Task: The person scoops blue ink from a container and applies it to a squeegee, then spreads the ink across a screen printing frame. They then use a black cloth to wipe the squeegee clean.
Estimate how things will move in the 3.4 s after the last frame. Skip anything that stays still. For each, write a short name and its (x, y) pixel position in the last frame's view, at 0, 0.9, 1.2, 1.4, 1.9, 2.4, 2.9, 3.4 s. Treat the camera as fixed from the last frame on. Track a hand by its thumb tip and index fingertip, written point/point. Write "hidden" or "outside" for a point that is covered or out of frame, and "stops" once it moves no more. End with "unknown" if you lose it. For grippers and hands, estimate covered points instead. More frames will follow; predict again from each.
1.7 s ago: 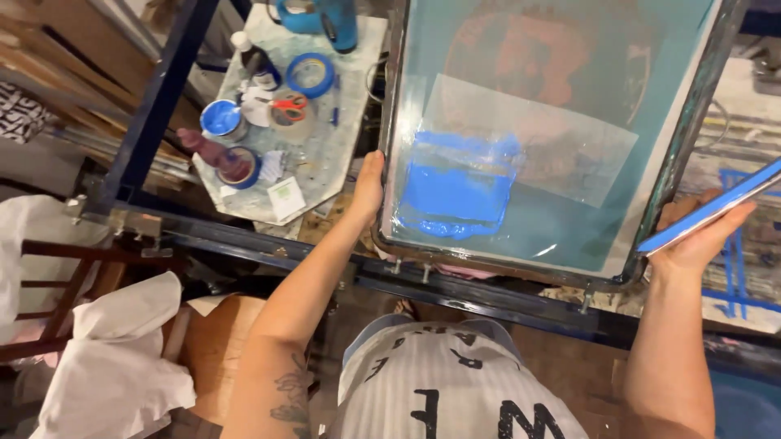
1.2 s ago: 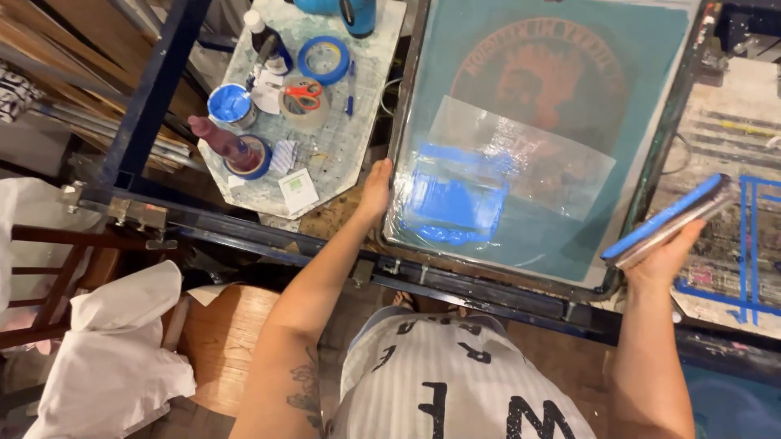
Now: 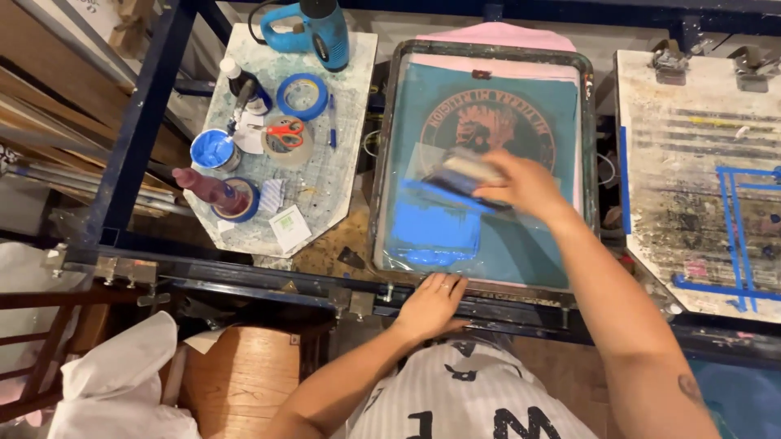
metal-handled squeegee: (466, 180) (439, 224) (438, 239) (442, 185) (441, 241) (510, 227) (639, 227) (640, 223)
left hand: (465, 323)/(465, 279) (462, 320)/(463, 277) (464, 321)/(462, 280) (464, 318)/(464, 274) (465, 324)/(468, 281) (464, 318)/(463, 274) (374, 207)/(359, 205) (362, 196)/(367, 205)
right hand: (474, 198)/(480, 161) (426, 229)/(448, 220) (421, 250)/(447, 237) (429, 200)/(451, 186) (432, 251)/(451, 236) (501, 228)/(512, 234) (671, 223)/(648, 217) (677, 215)/(640, 210)

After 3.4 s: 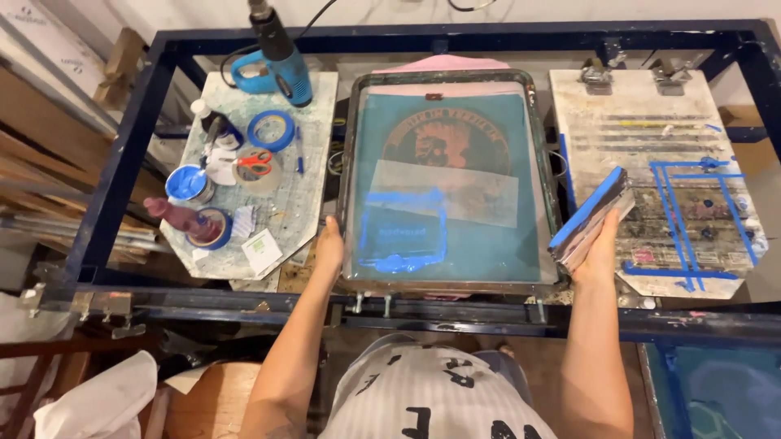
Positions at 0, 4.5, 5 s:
teal screen printing frame: (449, 180) outside outside
metal-handled squeegee: (592, 219) outside outside
cup of blue ink: (189, 185) (636, 224) (670, 237)
ink spatula with black handle: (209, 149) (715, 215) (724, 221)
left hand: (330, 215)/(337, 226) (641, 256)/(605, 186) (684, 261)/(638, 212)
right hand: (621, 208)/(592, 208) outside outside

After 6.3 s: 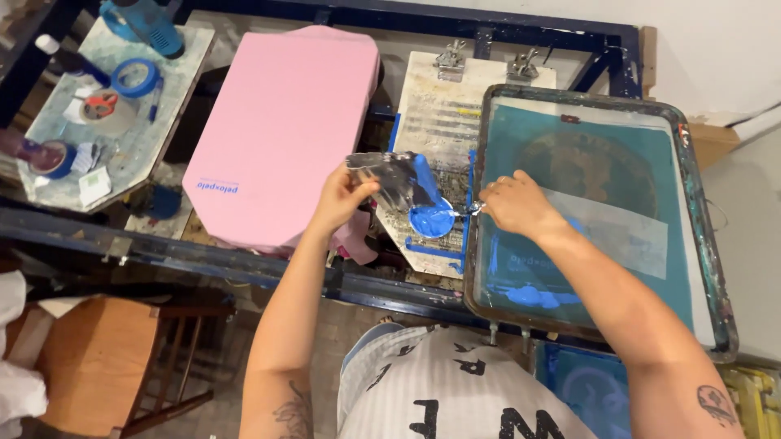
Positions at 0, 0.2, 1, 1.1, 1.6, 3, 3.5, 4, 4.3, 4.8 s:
metal-handled squeegee: (393, 179) (401, 178) (403, 179) (400, 179) (399, 175) (376, 197) (390, 307) (401, 314) (419, 287) (402, 258)
ink spatula with black handle: (473, 210) (472, 209) (502, 211) (507, 209) (487, 208) (549, 251) (544, 254) (575, 263) (608, 269) (630, 244)
left hand: (379, 186)/(372, 172) (388, 181)/(380, 169) (393, 182)/(384, 171) (388, 181)/(380, 170) (387, 180)/(378, 169) (366, 210)/(352, 199) (387, 318)/(378, 325) (399, 328)/(390, 334) (416, 303)/(406, 308) (400, 268)/(389, 275)
right hand: (479, 209)/(488, 202) (490, 212)/(491, 203) (540, 220)/(536, 219) (547, 216)/(544, 215) (507, 196)/(510, 204) (559, 244)/(560, 235) (548, 235)/(547, 226) (569, 247)/(566, 238) (605, 251)/(603, 244) (634, 219)/(638, 222)

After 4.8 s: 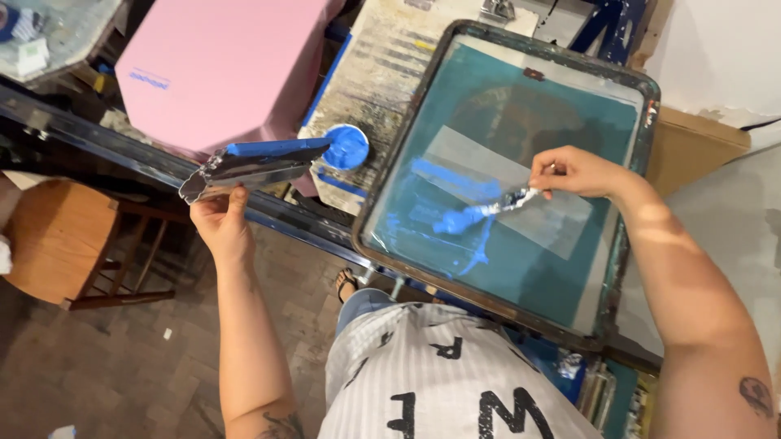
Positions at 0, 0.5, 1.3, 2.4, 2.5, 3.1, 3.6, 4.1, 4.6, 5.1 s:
metal-handled squeegee: (254, 167) (274, 105) (289, 111) (284, 92) (286, 90) (285, 86) (273, 92) (224, 120) (213, 144) (247, 95)
ink spatula with black handle: (503, 204) (388, 144) (401, 136) (546, 223) (542, 218) (520, 284) (454, 179) (384, 112) (378, 100) (421, 46)
left hand: (248, 176)/(235, 181) (261, 116)/(254, 101) (278, 120)/(270, 108) (262, 96)/(254, 86) (265, 96)/(256, 87) (267, 93)/(255, 84) (255, 102)/(242, 83) (209, 135)/(194, 122) (200, 158)/(186, 150) (227, 100)/(224, 84)
right hand: (528, 183)/(532, 187) (402, 145)/(411, 139) (428, 136)/(434, 132) (577, 240)/(578, 247) (569, 236)/(569, 243) (553, 289)/(552, 296) (473, 186)/(479, 177) (398, 109)/(396, 95) (392, 92)/(387, 80) (441, 44)/(440, 37)

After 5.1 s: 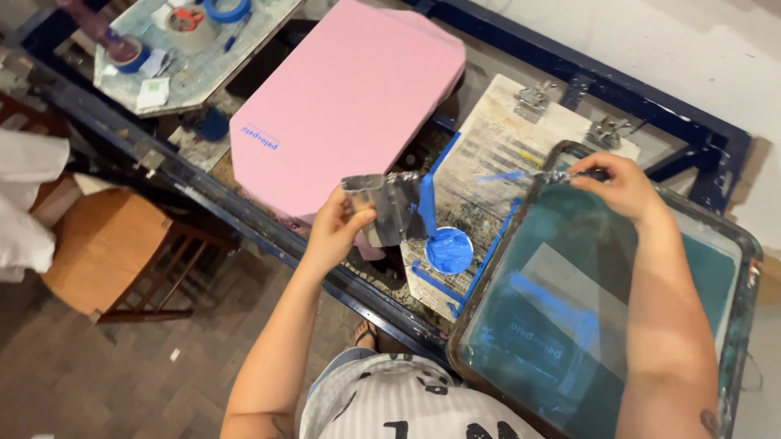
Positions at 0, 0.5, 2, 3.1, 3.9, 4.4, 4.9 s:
metal-handled squeegee: (390, 207) (434, 201) (432, 197) (439, 195) (432, 187) (429, 177) (450, 199)
ink spatula with black handle: (547, 177) (559, 195) (524, 245) (566, 208) (528, 234) (550, 246) (556, 214)
left hand: (373, 211)/(370, 192) (418, 191)/(417, 160) (415, 189)/(414, 161) (418, 181)/(420, 156) (414, 175)/(415, 148) (414, 162)/(418, 142) (430, 181)/(439, 154)
right hand: (570, 181)/(569, 174) (599, 211)/(602, 204) (555, 252)/(559, 247) (609, 228)/(609, 223) (565, 245)/(567, 241) (578, 250)/(577, 246) (597, 222)/(596, 216)

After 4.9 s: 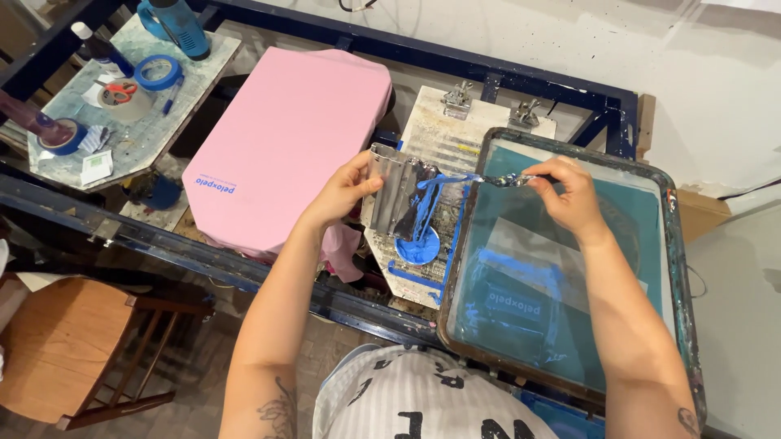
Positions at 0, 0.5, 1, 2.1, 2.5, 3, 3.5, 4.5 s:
metal-handled squeegee: (403, 195) (393, 180) (373, 236) (385, 259) (386, 252) (383, 238) (382, 236) (303, 281)
ink spatula with black handle: (493, 180) (472, 226) (502, 236) (473, 219) (461, 234) (484, 230) (470, 252) (434, 205)
left hand: (381, 183)/(383, 157) (373, 168)/(373, 146) (366, 261)/(354, 254) (366, 283)/(358, 277) (371, 285)/(353, 265) (372, 265)/(362, 253) (365, 254)/(373, 246) (290, 303)/(275, 292)
right hand: (527, 178)/(525, 174) (492, 220)/(492, 216) (525, 257)/(541, 257) (490, 243)/(499, 242) (489, 254)/(480, 259) (501, 268)/(501, 266) (486, 279)/(499, 280) (443, 196)/(438, 191)

